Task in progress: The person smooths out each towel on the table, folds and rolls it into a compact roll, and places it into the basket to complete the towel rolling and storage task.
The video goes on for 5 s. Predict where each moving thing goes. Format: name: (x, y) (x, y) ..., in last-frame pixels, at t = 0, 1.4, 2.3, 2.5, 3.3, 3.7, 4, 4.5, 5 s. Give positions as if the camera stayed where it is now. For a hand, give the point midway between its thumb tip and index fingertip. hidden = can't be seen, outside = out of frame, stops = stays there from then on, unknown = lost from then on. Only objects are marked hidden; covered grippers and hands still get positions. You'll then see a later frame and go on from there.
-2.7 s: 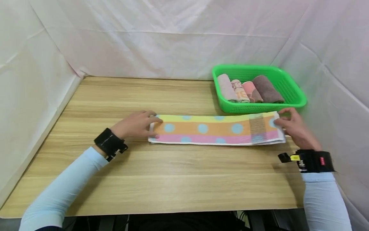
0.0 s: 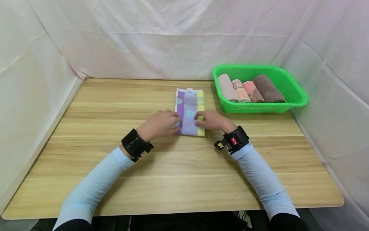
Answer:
multicolored polka-dot towel: (190, 112) (185, 111) (184, 112) (185, 113) (184, 114) (186, 116) (186, 118) stops
left hand: (178, 127) (180, 125) (178, 121) (180, 125) (177, 121) (181, 125) (181, 123) (183, 119) (183, 122)
right hand: (196, 122) (191, 123) (193, 126) (192, 125) (190, 125) (189, 123) (189, 120) (189, 123) (190, 120)

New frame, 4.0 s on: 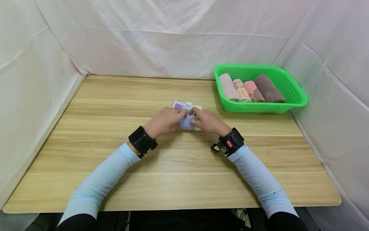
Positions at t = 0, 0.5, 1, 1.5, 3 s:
multicolored polka-dot towel: (187, 116) (186, 116) (187, 118) (188, 120) (197, 127)
left hand: (182, 121) (184, 117) (184, 120) (184, 121) (188, 115)

